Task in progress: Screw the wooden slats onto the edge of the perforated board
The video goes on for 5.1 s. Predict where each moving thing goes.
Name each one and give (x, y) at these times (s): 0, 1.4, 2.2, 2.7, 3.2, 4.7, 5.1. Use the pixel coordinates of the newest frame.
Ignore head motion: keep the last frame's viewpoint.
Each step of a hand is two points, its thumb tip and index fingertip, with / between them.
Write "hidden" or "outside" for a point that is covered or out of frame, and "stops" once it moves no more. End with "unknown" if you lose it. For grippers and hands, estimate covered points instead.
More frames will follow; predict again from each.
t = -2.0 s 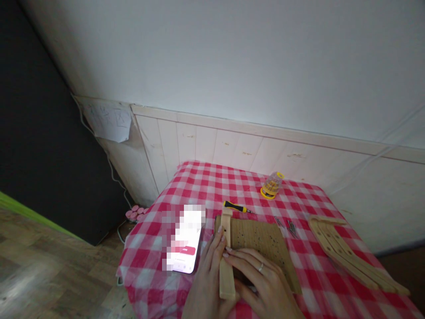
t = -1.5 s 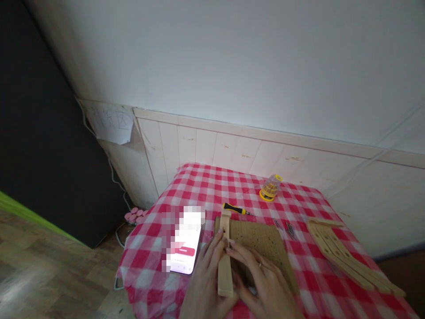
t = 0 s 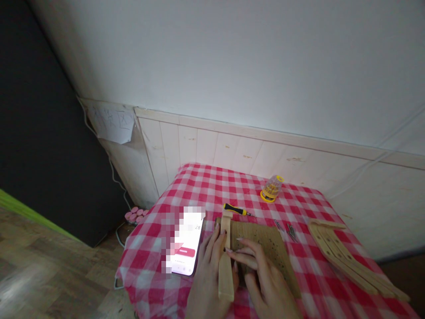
small metal screw: (278, 225) (278, 225) (278, 225) (278, 225) (282, 223) (225, 229) (224, 229)
left hand: (222, 262)/(226, 235) (223, 271)/(226, 240) (220, 274)/(224, 240) (224, 275)/(224, 242) (225, 270)/(223, 239) (226, 273)/(224, 238) (228, 270)/(225, 238)
right hand: (253, 266)/(237, 240) (237, 281)/(220, 259) (237, 279)/(218, 257) (237, 288)/(225, 252) (286, 222)/(291, 230) (225, 224)/(226, 232) (225, 225)/(225, 232)

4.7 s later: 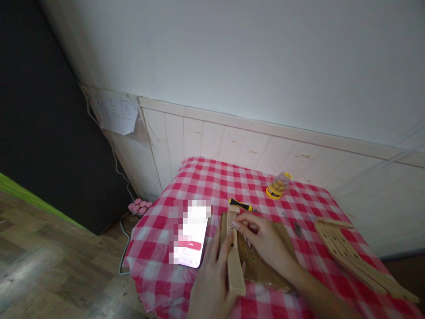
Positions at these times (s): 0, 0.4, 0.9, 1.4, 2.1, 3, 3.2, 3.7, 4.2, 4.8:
right hand: (232, 219)/(233, 227) (232, 221)/(232, 228) (231, 219)/(233, 227) (232, 223)/(233, 230) (232, 222)/(231, 228) (231, 222)/(229, 228) (232, 222)/(230, 228) (236, 222)/(230, 227) (244, 227)/(230, 226) (244, 226)/(232, 230)

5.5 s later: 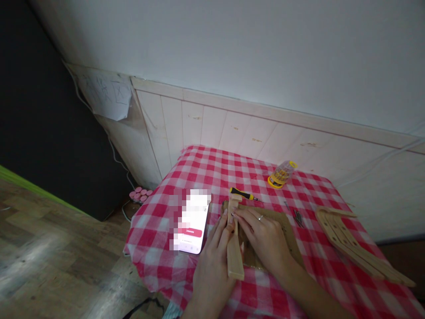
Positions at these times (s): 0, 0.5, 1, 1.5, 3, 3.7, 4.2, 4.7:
yellow and black screwdriver: (243, 194) (243, 194) (244, 189) (252, 188) (252, 195) stops
right hand: (242, 213)/(232, 216) (261, 190)/(256, 188) (242, 189)/(241, 189) (249, 188)/(249, 164) (246, 198)/(250, 179) stops

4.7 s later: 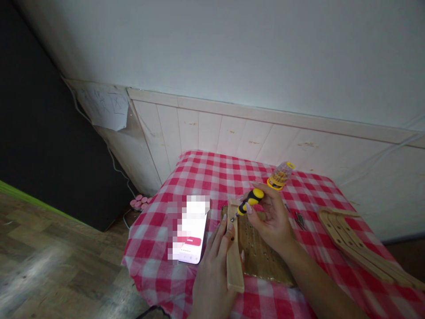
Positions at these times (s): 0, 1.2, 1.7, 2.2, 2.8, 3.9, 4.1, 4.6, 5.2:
yellow and black screwdriver: (249, 203) (249, 203) (248, 205) (246, 199) (250, 202) (246, 200) (250, 200) (250, 202) (241, 199)
right hand: (245, 204)/(248, 185) (244, 206)/(249, 187) (243, 207)/(246, 188) (243, 203)/(243, 184) (245, 206)/(250, 186) (242, 204)/(241, 186) (244, 202)/(240, 185) (242, 205)/(246, 193) (231, 197)/(231, 199)

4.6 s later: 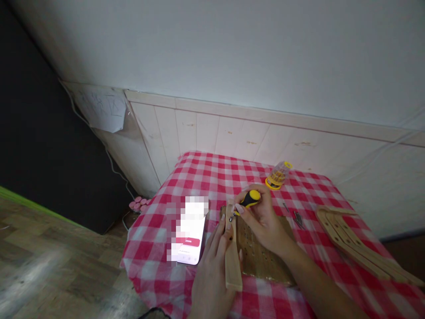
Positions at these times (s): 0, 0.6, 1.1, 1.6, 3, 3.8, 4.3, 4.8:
yellow and black screwdriver: (247, 202) (238, 198) (234, 200) (242, 200) (243, 202) (246, 201) (243, 203) (241, 201)
left hand: (231, 252)/(233, 227) (227, 253)/(232, 225) (229, 254)/(232, 226) (228, 256)/(232, 228) (227, 263)/(232, 229) (228, 264)/(231, 229) stops
right hand: (240, 204)/(244, 193) (229, 197)/(228, 199) (239, 189)/(226, 199) (245, 200)/(232, 196) (247, 198)/(244, 195) (244, 200)/(242, 193) (244, 203)/(243, 194) (245, 196)/(236, 192)

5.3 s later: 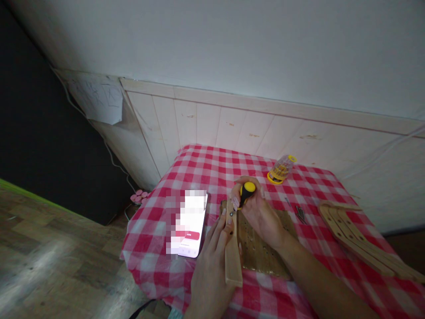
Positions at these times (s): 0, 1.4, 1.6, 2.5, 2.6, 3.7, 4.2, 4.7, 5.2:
yellow and black screwdriver: (244, 194) (244, 199) (246, 203) (251, 197) (247, 197) (249, 200) (244, 201) (247, 202) (248, 207)
right hand: (258, 188)/(238, 191) (254, 193)/(235, 196) (245, 205)/(244, 198) (247, 197)/(243, 191) (259, 190)/(234, 188) (246, 198)/(252, 193) (251, 196)/(234, 197) (260, 191)/(233, 194) (247, 207)/(247, 204)

